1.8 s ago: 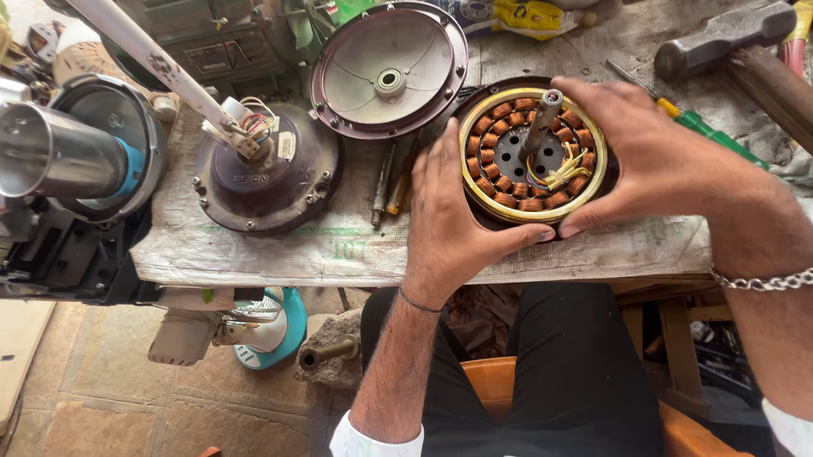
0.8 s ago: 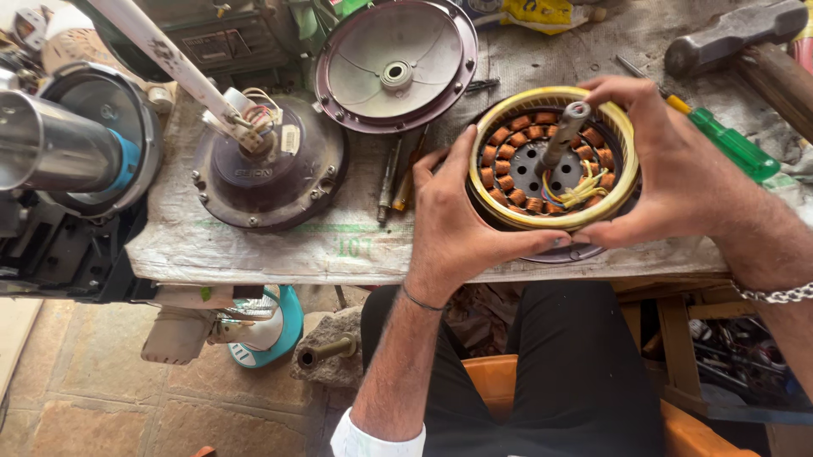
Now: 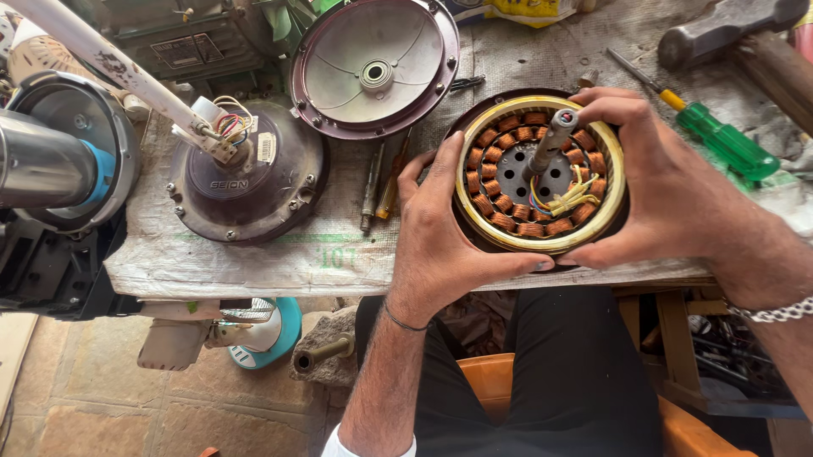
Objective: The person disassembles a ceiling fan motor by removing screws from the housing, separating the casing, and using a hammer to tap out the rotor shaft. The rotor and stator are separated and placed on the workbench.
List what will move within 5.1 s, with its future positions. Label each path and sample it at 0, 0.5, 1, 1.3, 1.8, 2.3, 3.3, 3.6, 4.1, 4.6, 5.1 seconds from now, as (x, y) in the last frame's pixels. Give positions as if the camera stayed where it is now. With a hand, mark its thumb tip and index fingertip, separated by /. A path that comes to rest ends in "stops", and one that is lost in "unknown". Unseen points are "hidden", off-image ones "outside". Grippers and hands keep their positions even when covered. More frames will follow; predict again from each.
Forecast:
copper-wound stator with shaft: (535, 174) (534, 173) (533, 175) (532, 176) (536, 178) (534, 180) (534, 184) stops
maroon lower motor casing: (536, 178) (535, 175) (534, 175) (533, 177) (548, 183) (541, 184) (543, 192) stops
left hand: (546, 270)/(460, 135) (545, 271)/(457, 134) (546, 271)/(453, 130) (547, 271)/(452, 128) (551, 272)/(456, 127) (549, 264)/(459, 119) (546, 251)/(454, 125) (541, 253)/(455, 124) (540, 254)/(454, 123) (544, 259)/(454, 124) (543, 266)/(452, 125)
right hand: (568, 250)/(585, 115) (567, 255)/(582, 117) (564, 265)/(578, 116) (559, 267)/(571, 111) (577, 177)/(569, 106) (547, 152)/(574, 120) (544, 130)/(539, 101) (556, 135)/(537, 117) (577, 131)/(557, 91) (562, 140)/(547, 105) (544, 140)/(551, 116)

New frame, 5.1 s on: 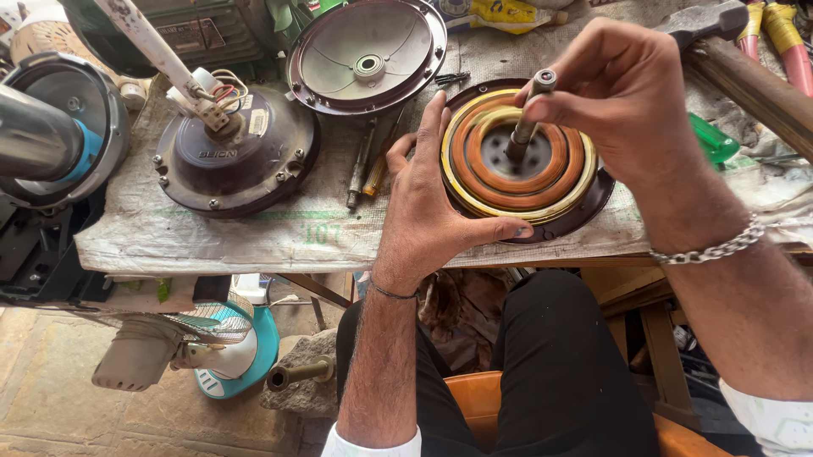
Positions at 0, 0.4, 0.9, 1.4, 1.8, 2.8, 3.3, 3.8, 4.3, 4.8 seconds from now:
left hand: (529, 239)/(439, 99) (531, 240)/(440, 96) (530, 237)/(438, 97) (531, 237)/(442, 98) (531, 233)/(449, 103) (531, 234)/(449, 105) (530, 233)/(449, 105) (531, 234)/(450, 105) (531, 237)/(472, 123) (535, 242)/(459, 108)
right hand: (525, 100)/(531, 81) (524, 107)/(528, 59) (541, 105)/(529, 84) (563, 72)/(512, 87) (572, 62)/(526, 94) (569, 69)/(553, 120) (580, 50)/(560, 118) (547, 106)/(552, 86) (548, 102)/(550, 85) (566, 75)/(556, 68)

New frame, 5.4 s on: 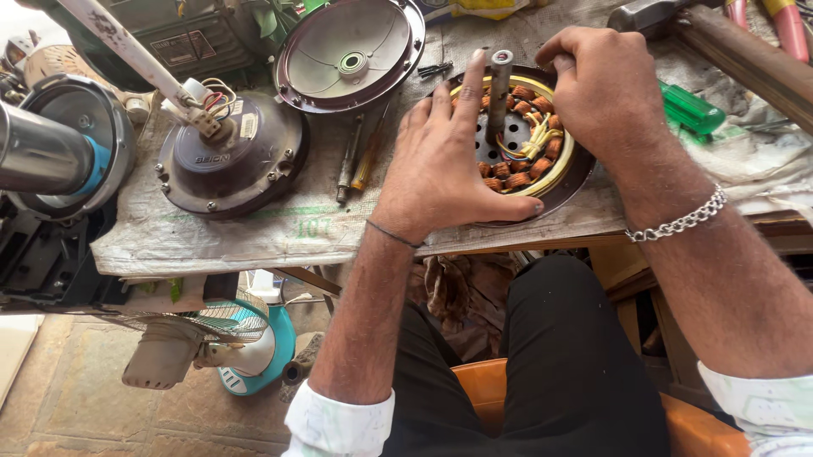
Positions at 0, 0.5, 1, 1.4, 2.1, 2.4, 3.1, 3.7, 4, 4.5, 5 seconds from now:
yellow metal rotor ring: (503, 136) (508, 132) (440, 27) (353, 27) (349, 34) (353, 38) (358, 41) (358, 41) (354, 42) (348, 51) (343, 47)
left hand: (533, 204)/(477, 46) (524, 196)/(488, 40) (468, 109)/outside (400, 44)/outside (397, 51)/outside (400, 53)/outside (406, 59)/(299, 1) (406, 65)/(296, 3) (404, 68)/(291, 8) (403, 81)/(291, 23) (398, 58)/(289, 32)
right hand: (561, 53)/(546, 51) (571, 41)/(557, 42) outside/(598, 7) outside/(586, 11) outside/(585, 20) outside/(580, 17) (591, 2)/(576, 29) (562, 35)/(565, 38) (558, 39)/(561, 41) (558, 36)/(563, 35) (554, 59)/(561, 45)

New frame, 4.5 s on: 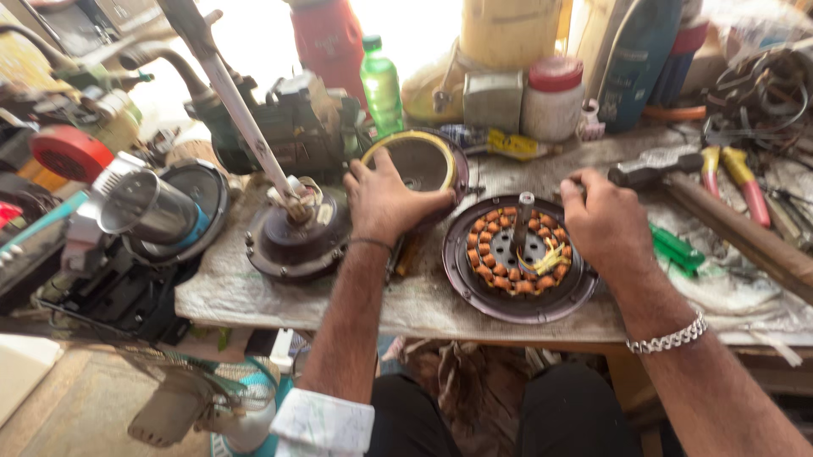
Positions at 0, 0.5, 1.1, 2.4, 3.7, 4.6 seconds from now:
maroon lower motor casing: (520, 260) (520, 260) (530, 261) (530, 255) (542, 258) (529, 252)
left hand: (448, 198)/(373, 151) (448, 184)/(372, 157) (535, 219)/(537, 190) (553, 223)/(525, 212) (557, 318)/(489, 198) (538, 314)/(468, 194)
right hand: (566, 183)/(570, 181) (563, 196)/(569, 186) (574, 214)/(569, 199) (659, 254)/(669, 228) (647, 262)/(671, 235) (562, 278)/(578, 262)

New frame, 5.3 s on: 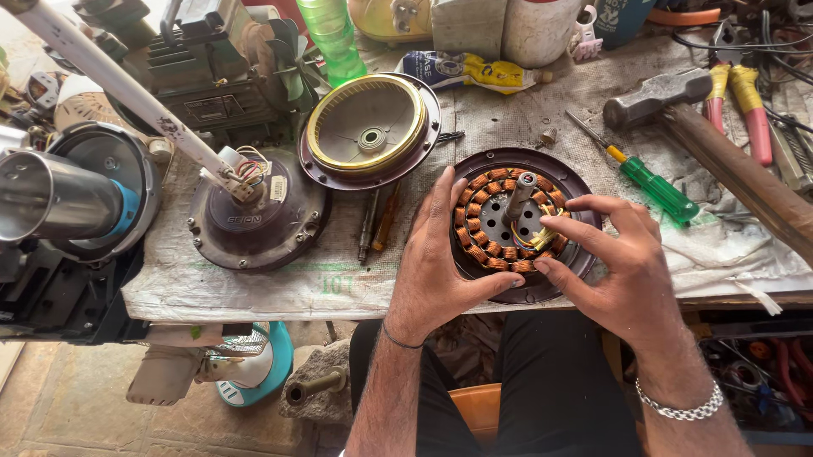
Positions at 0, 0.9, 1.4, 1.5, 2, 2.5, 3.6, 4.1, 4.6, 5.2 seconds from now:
left hand: (528, 285)/(449, 165) (522, 279)/(449, 171) (519, 277)/(451, 173) (518, 278)/(452, 173) (523, 282)/(451, 176) (486, 271)/(444, 171) (467, 244)/(438, 175) (463, 242)/(437, 175) (461, 241)/(435, 176) (489, 253)/(442, 173)
right hand: (540, 270)/(548, 224) (514, 240)/(531, 226) (513, 237)/(528, 227) (511, 240)/(530, 224) (512, 236)/(530, 217) (548, 277)/(572, 183) (553, 273)/(579, 190) (557, 269)/(581, 185) (552, 268)/(567, 204) (554, 311)/(541, 256)

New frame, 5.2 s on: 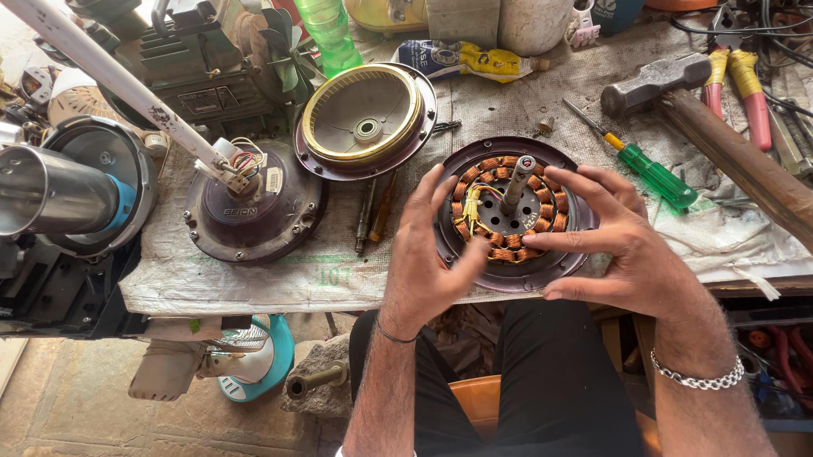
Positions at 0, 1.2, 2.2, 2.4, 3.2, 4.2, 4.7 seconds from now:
left hand: (484, 244)/(436, 164) (512, 267)/(442, 162) (503, 262)/(442, 165) (498, 258)/(441, 163) (487, 257)/(443, 164) (472, 234)/(439, 168) (485, 239)/(439, 166)
right hand: (551, 303)/(537, 247) (556, 265)/(551, 212) (559, 247)/(562, 204) (564, 263)/(563, 219) (554, 261)/(554, 207) (554, 253)/(565, 205) (555, 261)/(565, 205)

